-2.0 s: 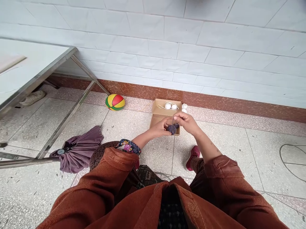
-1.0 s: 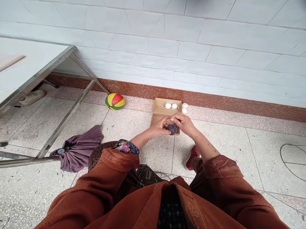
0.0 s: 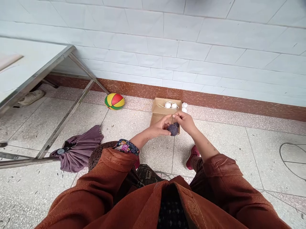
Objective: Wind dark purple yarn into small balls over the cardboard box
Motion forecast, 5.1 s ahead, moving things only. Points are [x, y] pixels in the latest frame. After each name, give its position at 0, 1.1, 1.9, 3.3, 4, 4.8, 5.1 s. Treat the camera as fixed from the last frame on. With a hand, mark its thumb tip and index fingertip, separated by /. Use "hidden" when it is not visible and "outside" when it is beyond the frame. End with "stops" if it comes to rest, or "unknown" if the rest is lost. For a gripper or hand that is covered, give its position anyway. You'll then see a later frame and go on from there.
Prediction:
dark purple yarn ball: [173, 129] [166, 119] [171, 126] [162, 121] [164, 120] [174, 130] [167, 122]
left hand: [171, 135]/[175, 116] [167, 122]/[168, 117] [169, 130]/[173, 115] [164, 127]/[163, 114] [164, 124]/[166, 116] [172, 133]/[175, 118] [166, 126]/[170, 119]
right hand: [172, 116]/[173, 120] [170, 124]/[170, 127] [174, 118]/[175, 121] [173, 120]/[172, 125] [169, 126]/[169, 129] [171, 120]/[172, 124] [172, 123]/[172, 126]

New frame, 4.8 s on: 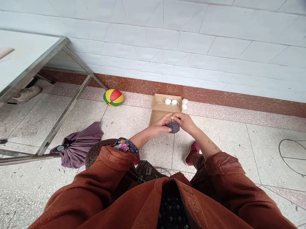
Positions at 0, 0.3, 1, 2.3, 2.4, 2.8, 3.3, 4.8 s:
dark purple yarn ball: [174, 127] [166, 119] [169, 127] [165, 117] [162, 117] [167, 123] [165, 118] [164, 119]
left hand: [172, 130]/[175, 115] [166, 123]/[170, 116] [170, 133]/[172, 116] [165, 122]/[166, 116] [163, 120]/[164, 115] [168, 128]/[169, 118] [166, 123]/[167, 115] [167, 123]/[167, 118]
right hand: [171, 116]/[172, 121] [172, 120]/[172, 122] [170, 114]/[171, 117] [169, 122]/[168, 124] [168, 124]/[166, 126] [169, 118]/[169, 121] [170, 123]/[169, 125] [167, 120]/[167, 123]

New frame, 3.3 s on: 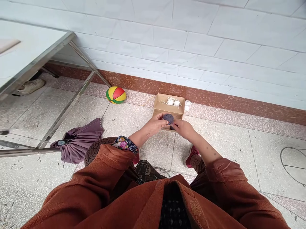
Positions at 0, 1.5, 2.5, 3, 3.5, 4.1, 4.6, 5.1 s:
dark purple yarn ball: [168, 119] [167, 120] [171, 125] [164, 115] [172, 129] [163, 118] [176, 131] [163, 120]
left hand: [169, 124]/[171, 116] [170, 124]/[170, 119] [172, 130]/[174, 116] [165, 118]/[165, 114] [173, 133]/[175, 119] [165, 120]/[164, 116] [174, 135]/[177, 115] [165, 122]/[166, 118]
right hand: [172, 125]/[171, 126] [171, 121]/[171, 124] [176, 116]/[175, 119] [171, 124]/[170, 127] [173, 117]/[173, 120] [168, 126]/[168, 128] [174, 115]/[174, 118] [170, 125]/[170, 127]

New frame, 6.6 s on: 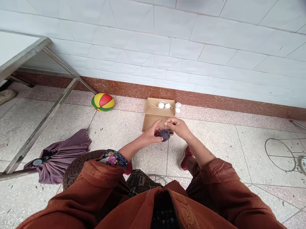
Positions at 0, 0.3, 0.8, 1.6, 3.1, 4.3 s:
dark purple yarn ball: [164, 135] [157, 124] [159, 128] [156, 124] [159, 122] [163, 132]
left hand: [163, 139]/[165, 119] [157, 127]/[158, 121] [161, 135]/[161, 120] [161, 130]/[159, 121] [161, 126]/[161, 120] [163, 137]/[164, 121]
right hand: [164, 123]/[165, 126] [163, 127]/[164, 130] [161, 126]/[161, 128] [158, 133]/[158, 134] [163, 130]/[164, 133] [164, 117]/[164, 121]

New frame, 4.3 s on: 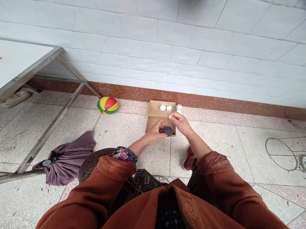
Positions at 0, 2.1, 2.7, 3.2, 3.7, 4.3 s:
dark purple yarn ball: [167, 131] [169, 135] [157, 123] [168, 130] [155, 121] [167, 129]
left hand: [168, 135]/[167, 121] [168, 140]/[170, 119] [160, 125]/[158, 119] [167, 135]/[169, 118] [157, 123]/[155, 116] [166, 133]/[169, 118]

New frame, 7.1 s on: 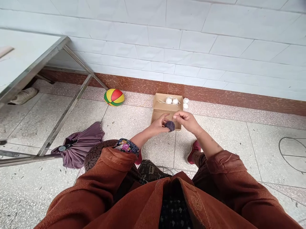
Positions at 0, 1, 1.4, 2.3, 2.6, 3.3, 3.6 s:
dark purple yarn ball: [170, 126] [171, 127] [169, 119] [175, 127] [169, 120] [158, 113] [171, 129]
left hand: [170, 130]/[172, 115] [171, 131]/[172, 112] [168, 124]/[171, 113] [173, 133]/[177, 113] [167, 124]/[171, 115] [159, 115]/[158, 110] [170, 133]/[173, 118]
right hand: [172, 117]/[173, 121] [173, 116]/[174, 119] [171, 120]/[170, 123] [173, 117]/[174, 121] [174, 119]/[174, 124] [173, 127]/[169, 132] [173, 118]/[174, 122]

